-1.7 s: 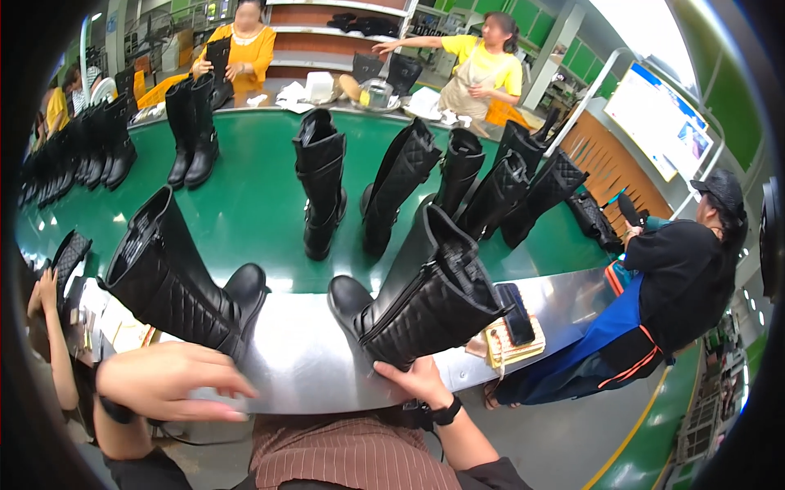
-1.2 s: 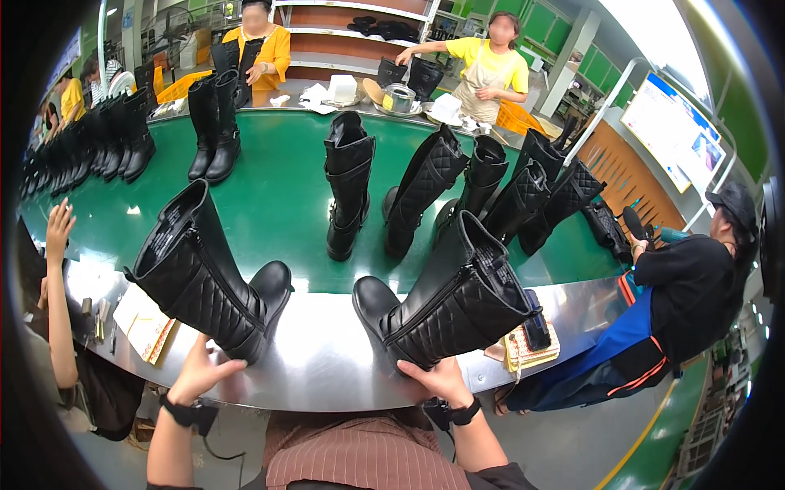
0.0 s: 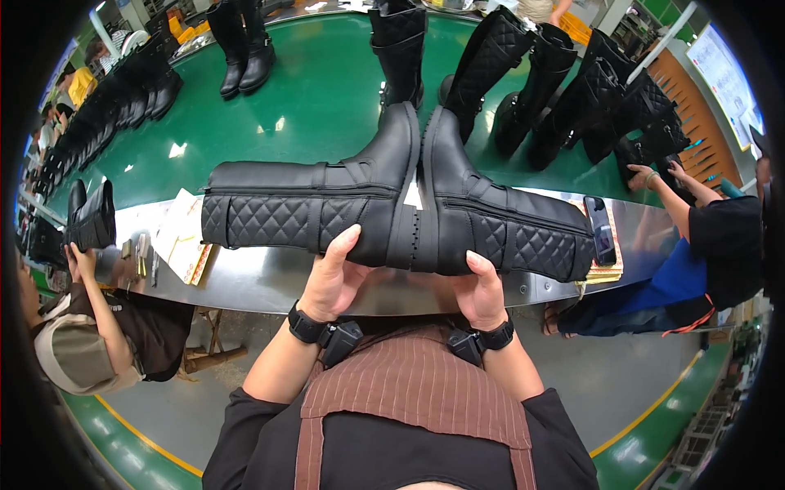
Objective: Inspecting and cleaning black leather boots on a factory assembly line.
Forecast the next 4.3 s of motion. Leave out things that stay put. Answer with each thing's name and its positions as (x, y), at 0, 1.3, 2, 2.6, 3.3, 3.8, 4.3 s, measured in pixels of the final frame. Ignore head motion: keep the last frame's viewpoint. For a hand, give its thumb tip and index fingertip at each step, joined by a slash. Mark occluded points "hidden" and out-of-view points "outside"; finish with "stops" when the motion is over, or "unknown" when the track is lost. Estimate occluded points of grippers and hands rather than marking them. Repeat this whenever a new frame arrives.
black quilted leather boot: (316, 202) (416, 125) (388, 125) (396, 120) (513, 226) (502, 163) (472, 175)
black quilted leather boot: (497, 220) (499, 151) (484, 131) (482, 129) (500, 163) (406, 152) (386, 156)
left hand: (353, 228)/(379, 215) (347, 209)/(384, 203) (336, 212)/(363, 197) (326, 215)/(391, 208) (365, 219)/(395, 217) (419, 265)/(433, 223) (410, 265)/(419, 209)
right hand: (468, 257)/(438, 240) (478, 231)/(440, 225) (502, 239)/(474, 223) (486, 249)/(457, 228) (436, 268)/(437, 228) (446, 244)/(468, 210) (421, 270)/(462, 222)

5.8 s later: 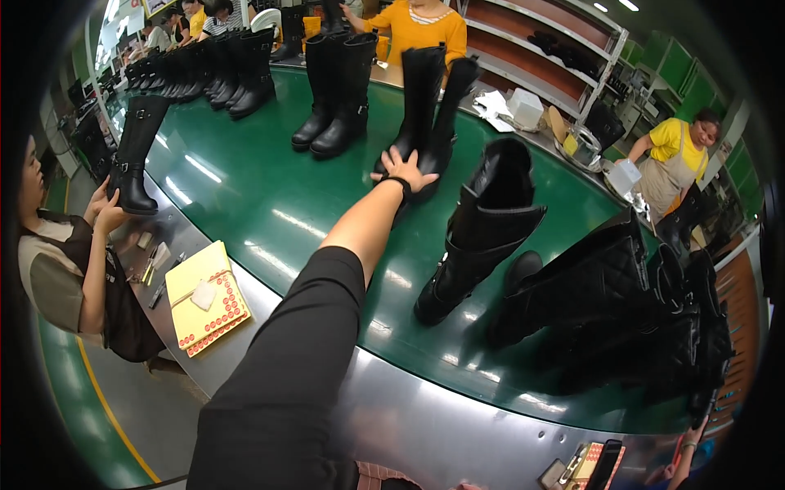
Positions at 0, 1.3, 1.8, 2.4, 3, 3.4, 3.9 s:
black quilted leather boot: (415, 116) (398, 118) stops
black quilted leather boot: (481, 233) (481, 233) (473, 231) (442, 468) (433, 444) (402, 466) (419, 464)
black quilted leather boot: (570, 279) (570, 279) (514, 279) (517, 480) (584, 482) (587, 488) (587, 488)
left hand: (435, 179)/(415, 153) (533, 341)/(538, 259) (500, 254)/(485, 228) outside (374, 456)/(412, 465) (351, 482)/(258, 480) outside
right hand: outside/(464, 487) (447, 481)/(455, 479) (447, 479)/(454, 479) (396, 486)/(513, 470) outside/(549, 480) outside outside

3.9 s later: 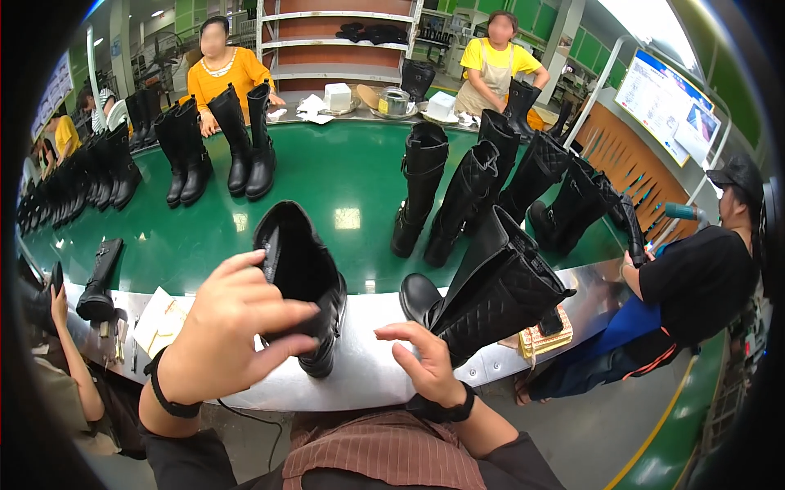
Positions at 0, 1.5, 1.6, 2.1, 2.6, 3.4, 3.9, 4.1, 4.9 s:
black quilted leather boot: (304, 282) (301, 344) (301, 324) (294, 293) (289, 290) (300, 288) (297, 295) (301, 287) (301, 287)
left hand: (305, 345)/(306, 321) (290, 437)/(294, 422) (289, 413)/(286, 395) (318, 362)/(297, 318) (331, 366)/(329, 349) (329, 363)/(328, 348) (334, 362)/(326, 338) stops
right hand: (394, 349)/(382, 332) (342, 375)/(352, 317) (353, 356)/(363, 316) (346, 352)/(355, 347) (340, 342)/(343, 362) (343, 338)/(343, 359) (332, 322)/(335, 348) (350, 300)/(349, 266) (326, 298)/(338, 296)

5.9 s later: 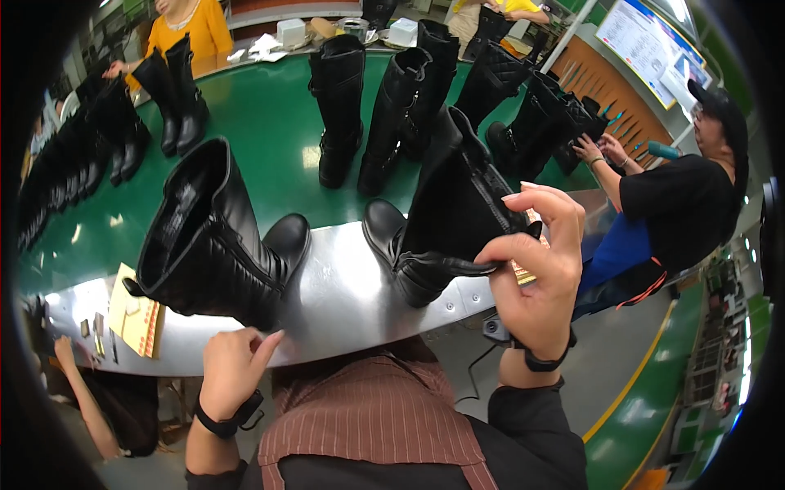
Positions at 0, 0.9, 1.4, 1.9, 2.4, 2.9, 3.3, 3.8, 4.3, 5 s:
black quilted leather boot: (221, 251) (221, 251) (221, 251) (221, 251) (221, 251) (208, 241) (208, 262) (208, 268) (193, 270) (372, 208)
black quilted leather boot: (448, 214) (436, 211) (414, 225) (429, 214) (436, 207) (411, 208) (392, 247) (396, 243) (420, 238) (345, 126)
left hand: (271, 350)/(251, 341) (370, 282)/(351, 244) (385, 298)/(382, 313) (405, 247)/(376, 296) (364, 329)/(360, 358) (261, 319)/(242, 275) (232, 286)/(254, 272) (230, 295)/(258, 278) (259, 323)/(261, 282) (254, 284)/(228, 238)
right hand: (509, 268)/(493, 259) (478, 269)/(547, 195) (400, 306)/(406, 277) (399, 300)/(404, 272) (400, 308)/(403, 279) (363, 304)/(367, 275) (351, 288)/(330, 273) (367, 299)/(336, 281) (360, 298)/(337, 274) (374, 303)/(353, 277)

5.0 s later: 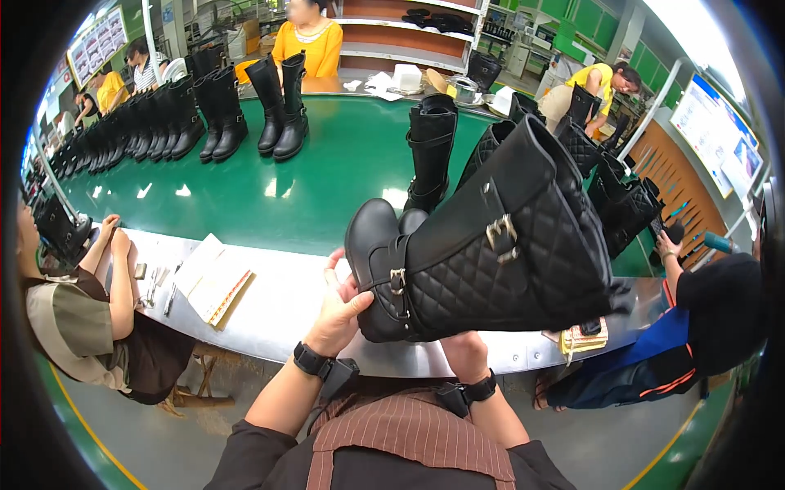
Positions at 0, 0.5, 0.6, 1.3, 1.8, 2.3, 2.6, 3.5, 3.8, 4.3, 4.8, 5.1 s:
black quilted leather boot: (478, 257) (471, 280) (472, 289) (382, 200) (392, 205) (430, 211) (490, 321) (510, 325) (496, 248) (482, 255) (458, 246) (447, 244)
black quilted leather boot: (472, 184) (475, 186) (480, 183) (475, 217) (472, 215) (499, 220) (569, 382) (536, 363) (445, 331) (400, 235) (408, 236) (400, 236)
left hand: (368, 293)/(344, 248) (368, 278)/(395, 269) (364, 277)/(391, 270) (343, 277)/(374, 271) (347, 277)/(374, 270) (361, 282)/(402, 277) (396, 297)/(424, 302) (397, 309)/(402, 263) (386, 296)/(379, 258) (415, 327)/(423, 280) stops
right hand: (459, 338)/(447, 312) (469, 302)/(441, 289) (475, 301)/(447, 288) (489, 309)/(468, 296) (489, 305)/(469, 298) (470, 326)/(451, 299) (484, 307)/(470, 281) (486, 330)/(495, 302) (452, 288)/(471, 267) (434, 322)/(469, 287) (429, 329)/(464, 289) (443, 311)/(463, 286)

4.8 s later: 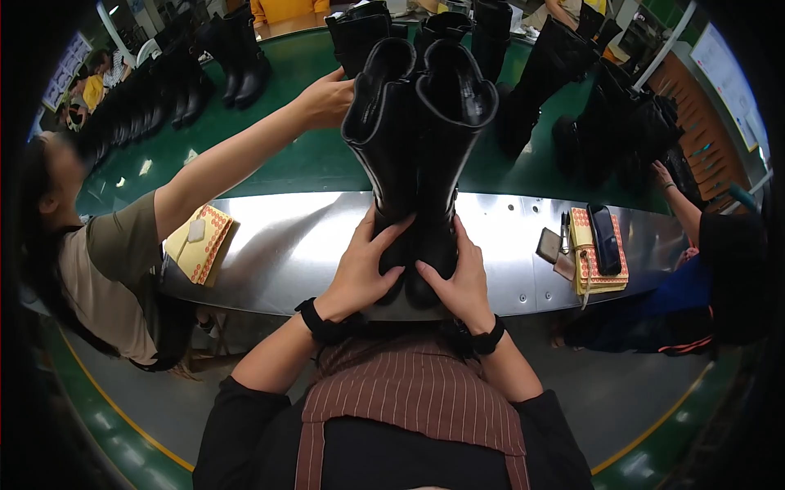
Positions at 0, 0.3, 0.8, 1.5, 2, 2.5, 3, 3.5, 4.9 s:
black quilted leather boot: (444, 165) (432, 165) (450, 167) (447, 178) (403, 164) (394, 170) (391, 170) (394, 168) (340, 35)
black quilted leather boot: (385, 159) (374, 160) (371, 164) (372, 167) (335, 127) (326, 130) (319, 131) (320, 127) (312, 32)
left hand: (401, 268)/(410, 216) (401, 271)/(408, 216) (392, 271)/(386, 241) (391, 279)/(393, 239) (413, 226)/(384, 178) (397, 213)/(380, 198) (396, 213)/(378, 195) (406, 214)/(385, 194) (348, 59)/(324, 50)
right hand: (421, 266)/(459, 217) (436, 243)/(459, 213) (427, 250)/(456, 217) (415, 298)/(456, 238) (389, 314)/(417, 249) (391, 309)/(410, 254) (392, 307)/(408, 256) (394, 306)/(410, 256) (461, 301)/(466, 289)

